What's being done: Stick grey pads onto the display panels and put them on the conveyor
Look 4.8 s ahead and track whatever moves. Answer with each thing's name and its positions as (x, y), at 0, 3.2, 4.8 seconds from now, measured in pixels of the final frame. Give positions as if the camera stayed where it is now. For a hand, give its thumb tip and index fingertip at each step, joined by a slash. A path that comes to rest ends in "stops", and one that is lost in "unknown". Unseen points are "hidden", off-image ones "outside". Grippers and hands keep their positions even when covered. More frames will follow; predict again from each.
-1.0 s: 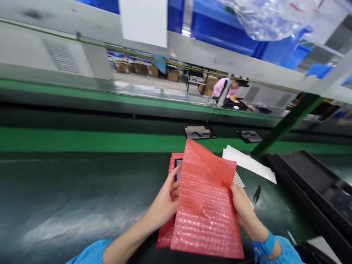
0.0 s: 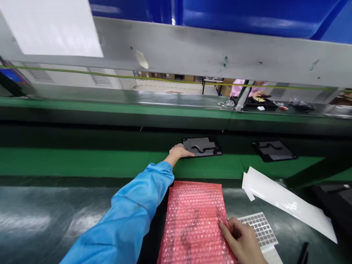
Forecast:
display panel with flex cable: (201, 147) outside hidden
display panel with flex cable: (274, 150) (274, 150) (213, 140)
left hand: (191, 149)/(186, 147) outside/(251, 243) unknown

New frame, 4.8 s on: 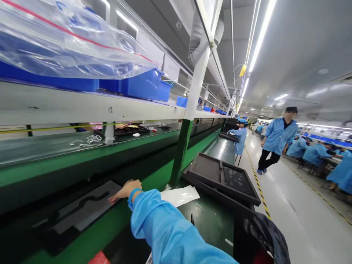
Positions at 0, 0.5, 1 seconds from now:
display panel with flex cable: (80, 213) (61, 220) outside
right hand: (107, 185)/(114, 180) (100, 180)/(108, 176) (134, 172)/(135, 174)

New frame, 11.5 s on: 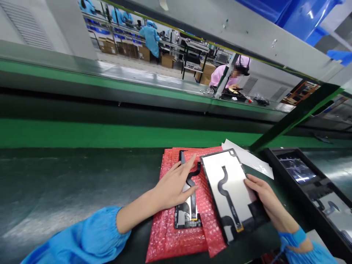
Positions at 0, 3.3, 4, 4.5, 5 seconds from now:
red bubble wrap sheet: (208, 202) (195, 190) hidden hidden hidden
display panel with flex cable: (233, 194) (196, 187) hidden hidden hidden
red bubble wrap sheet: hidden outside (191, 191) (199, 190) (199, 190)
left hand: (195, 187)/(195, 155) (182, 161)/(181, 149) (181, 168)/(178, 150) (180, 165)/(181, 149) (179, 167)/(181, 152)
right hand: (242, 180)/(240, 177) outside (218, 183)/(214, 173) (313, 191)/(316, 191) (327, 205)/(331, 201)

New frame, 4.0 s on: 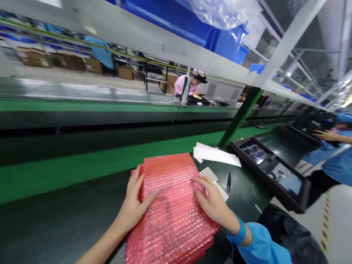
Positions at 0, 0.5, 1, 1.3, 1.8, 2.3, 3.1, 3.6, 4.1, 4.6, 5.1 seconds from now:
red bubble wrap sheet: (169, 209) (177, 205) stops
display panel with flex cable: (286, 178) (286, 178) (284, 176) (283, 174) (284, 171) (301, 157) (176, 203) stops
black tweezers: (229, 182) (229, 182) (229, 182) (229, 182) (229, 182) (229, 182) (229, 182) (224, 166) (202, 175) stops
right hand: (196, 191)/(190, 182) (271, 169)/(273, 169) (282, 178)/(284, 173) (279, 183)/(282, 182) (287, 182)/(283, 175) (306, 170)/(302, 162) (220, 185)/(221, 187) (219, 164)/(223, 162) (201, 170)/(199, 169) (203, 172)/(203, 169) (204, 175)/(202, 167)

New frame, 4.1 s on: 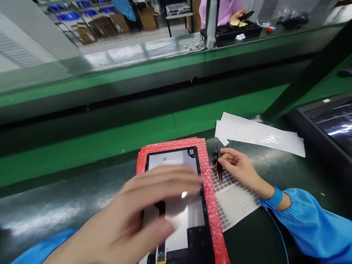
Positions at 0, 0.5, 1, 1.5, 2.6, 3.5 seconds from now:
black tweezers: (219, 164) (222, 164) (219, 167) (224, 174) (222, 172) (196, 165)
left hand: (188, 210)/(196, 186) (203, 211)/(191, 206) (219, 255)/(217, 228) outside/(216, 223) (189, 239)/(190, 204) (192, 226)/(185, 192)
right hand: (216, 159)/(216, 154) (220, 161)/(221, 156) (219, 168)/(218, 156) (216, 182)/(216, 180) (214, 179)/(216, 180) (191, 165)/(192, 170)

